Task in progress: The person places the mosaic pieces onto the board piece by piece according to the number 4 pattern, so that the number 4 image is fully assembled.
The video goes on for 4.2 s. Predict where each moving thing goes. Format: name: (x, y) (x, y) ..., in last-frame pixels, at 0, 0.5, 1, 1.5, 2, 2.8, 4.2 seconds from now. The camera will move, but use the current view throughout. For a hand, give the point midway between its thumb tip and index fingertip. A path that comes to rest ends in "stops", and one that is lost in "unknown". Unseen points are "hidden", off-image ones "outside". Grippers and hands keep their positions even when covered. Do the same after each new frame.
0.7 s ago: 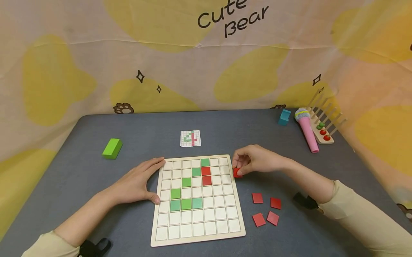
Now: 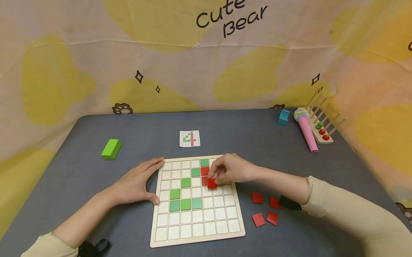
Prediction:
red square mosaic tile: (212, 183) (206, 189) stops
right hand: (211, 181) (205, 187) (206, 189) (208, 184) (229, 175) (254, 192) (253, 197)

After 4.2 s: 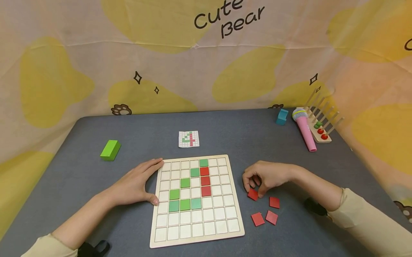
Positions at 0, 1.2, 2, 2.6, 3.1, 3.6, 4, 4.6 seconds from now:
red square mosaic tile: (253, 194) (229, 188) (207, 198) (207, 203) stops
right hand: (252, 196) (224, 187) (206, 196) (207, 201) (212, 195) (235, 196) (249, 208) (254, 220)

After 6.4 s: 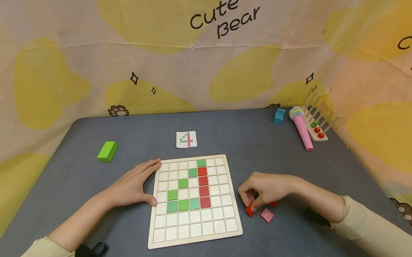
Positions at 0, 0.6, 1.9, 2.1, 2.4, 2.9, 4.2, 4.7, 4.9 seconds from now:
red square mosaic tile: (250, 210) (236, 201) (206, 214) stops
right hand: (249, 210) (233, 203) (205, 211) (206, 212) (206, 211) (212, 202) (269, 200) (271, 204) (271, 204)

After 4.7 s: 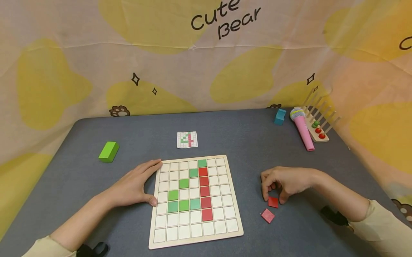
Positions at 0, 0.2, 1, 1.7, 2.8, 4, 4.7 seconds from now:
red square mosaic tile: (273, 202) (273, 202) (264, 194) (233, 199) (209, 224) (208, 228) (208, 228)
right hand: (272, 204) (271, 204) (260, 194) (229, 197) (209, 220) (217, 210) (249, 208)

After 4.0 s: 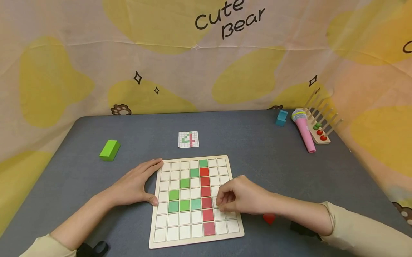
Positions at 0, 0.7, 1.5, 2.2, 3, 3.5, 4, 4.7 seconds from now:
red square mosaic tile: (269, 218) (269, 218) (269, 218) (267, 215) (246, 202) (227, 195) (218, 200) (218, 203)
right hand: (218, 211) (250, 208) (267, 221) (266, 217) (242, 203) (222, 192) (215, 198) (215, 200)

